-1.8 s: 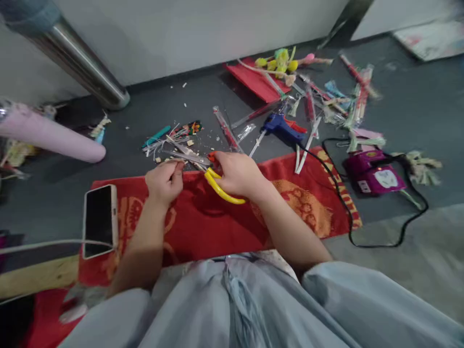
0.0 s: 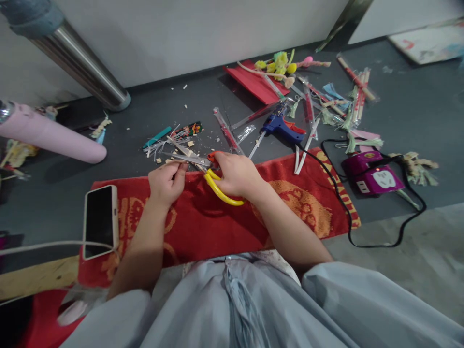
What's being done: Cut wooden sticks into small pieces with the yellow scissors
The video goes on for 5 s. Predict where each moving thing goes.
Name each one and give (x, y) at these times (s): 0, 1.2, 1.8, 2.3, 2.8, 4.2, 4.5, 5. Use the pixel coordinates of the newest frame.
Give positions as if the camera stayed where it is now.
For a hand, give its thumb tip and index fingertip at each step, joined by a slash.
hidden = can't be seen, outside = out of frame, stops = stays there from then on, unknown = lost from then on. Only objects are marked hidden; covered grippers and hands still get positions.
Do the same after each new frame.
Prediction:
yellow and orange handled scissors: (208, 168) (208, 168) (208, 168) (208, 169) (217, 158) (215, 157) (215, 155) (216, 153)
short wooden stick: (185, 164) (187, 168) (187, 167) (187, 168) hidden (169, 110) (170, 79) (172, 69)
left hand: (186, 164)/(185, 173) (188, 166)/(184, 183) (188, 164)/(187, 181) (187, 167)/(182, 183) (188, 163)/(188, 170) (171, 121)/(171, 116) (170, 91)/(171, 85) (171, 78)/(172, 79)
right hand: (207, 174)/(215, 168) (198, 179)/(213, 162) (201, 175)/(213, 160) (205, 174)/(214, 165) (211, 158)/(224, 160) (213, 161)/(225, 159) (214, 159)/(225, 157) (215, 159)/(226, 155)

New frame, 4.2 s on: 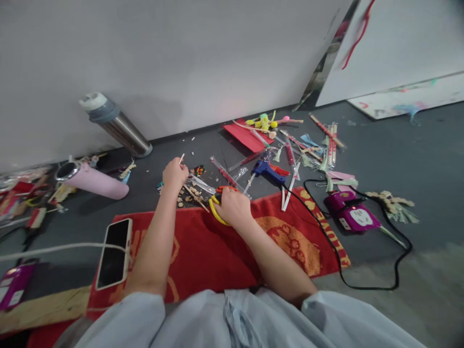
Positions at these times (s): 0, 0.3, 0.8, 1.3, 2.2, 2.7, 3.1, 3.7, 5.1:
short wooden stick: (182, 159) (184, 135) (186, 127) (185, 129) (185, 131) (185, 132) (179, 130) (182, 165) (197, 198)
left hand: (182, 166)/(183, 162) (184, 144)/(185, 139) (185, 133)/(186, 133) (185, 134)/(185, 133) unknown
right hand: (213, 199)/(223, 196) (214, 198)/(223, 195) (215, 198)/(224, 193) (213, 195)/(224, 194) (213, 198)/(223, 196) (212, 199)/(222, 196) (213, 199)/(223, 195) (220, 195)/(229, 195) (203, 205)/(218, 198)

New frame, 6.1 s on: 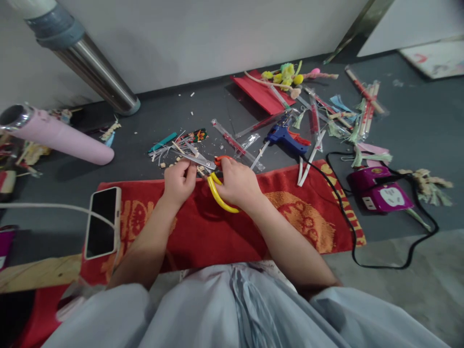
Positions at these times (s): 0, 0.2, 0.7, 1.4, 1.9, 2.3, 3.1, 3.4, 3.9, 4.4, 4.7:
left hand: (195, 164)/(193, 173) (195, 164)/(192, 174) (194, 162)/(195, 169) (193, 164)/(197, 170) (193, 164)/(193, 175) (193, 164)/(192, 175) (193, 163)/(193, 162) (193, 162)/(193, 160) (194, 161)/(196, 160) stops

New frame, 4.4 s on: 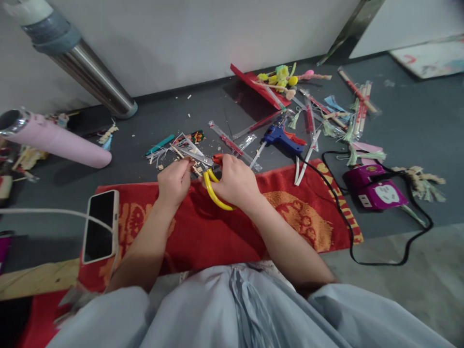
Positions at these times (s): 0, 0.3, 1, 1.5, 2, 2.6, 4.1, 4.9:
left hand: (192, 164)/(194, 163) (191, 165)/(195, 162) (189, 165)/(194, 167) (191, 164)/(194, 170) (191, 164)/(190, 176) (192, 166)/(189, 179) (194, 168)/(195, 180) (195, 163)/(196, 164)

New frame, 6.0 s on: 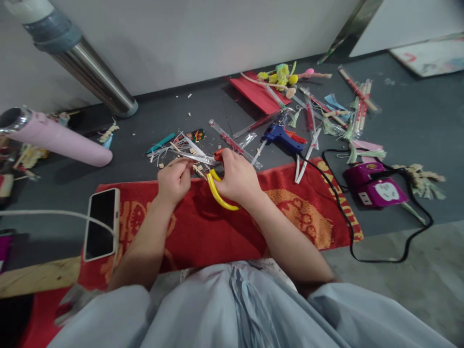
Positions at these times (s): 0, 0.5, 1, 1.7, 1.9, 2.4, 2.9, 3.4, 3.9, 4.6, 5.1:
left hand: (190, 164)/(192, 174) (192, 164)/(194, 167) (189, 162)/(191, 175) (193, 165)/(191, 178) (192, 164)/(192, 177) (191, 166)/(190, 176) (192, 164)/(190, 177) (195, 166)/(196, 179) (196, 161)/(198, 171) (194, 164)/(198, 165) (191, 166)/(196, 167)

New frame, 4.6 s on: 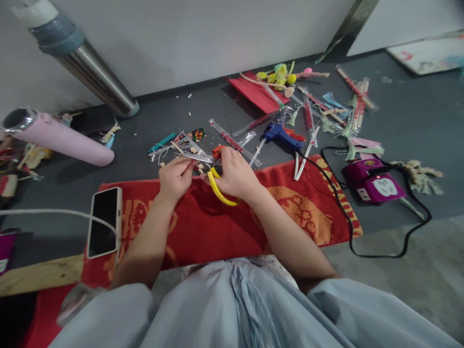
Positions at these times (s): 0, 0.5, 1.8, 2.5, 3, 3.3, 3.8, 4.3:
left hand: (195, 161)/(199, 163) (192, 164)/(197, 165) (177, 161)/(181, 153) (191, 158)/(193, 164) stops
right hand: (202, 174)/(215, 159) (208, 173)/(217, 161) (212, 163)/(224, 162) (202, 171)/(217, 157) (201, 168)/(219, 161) stops

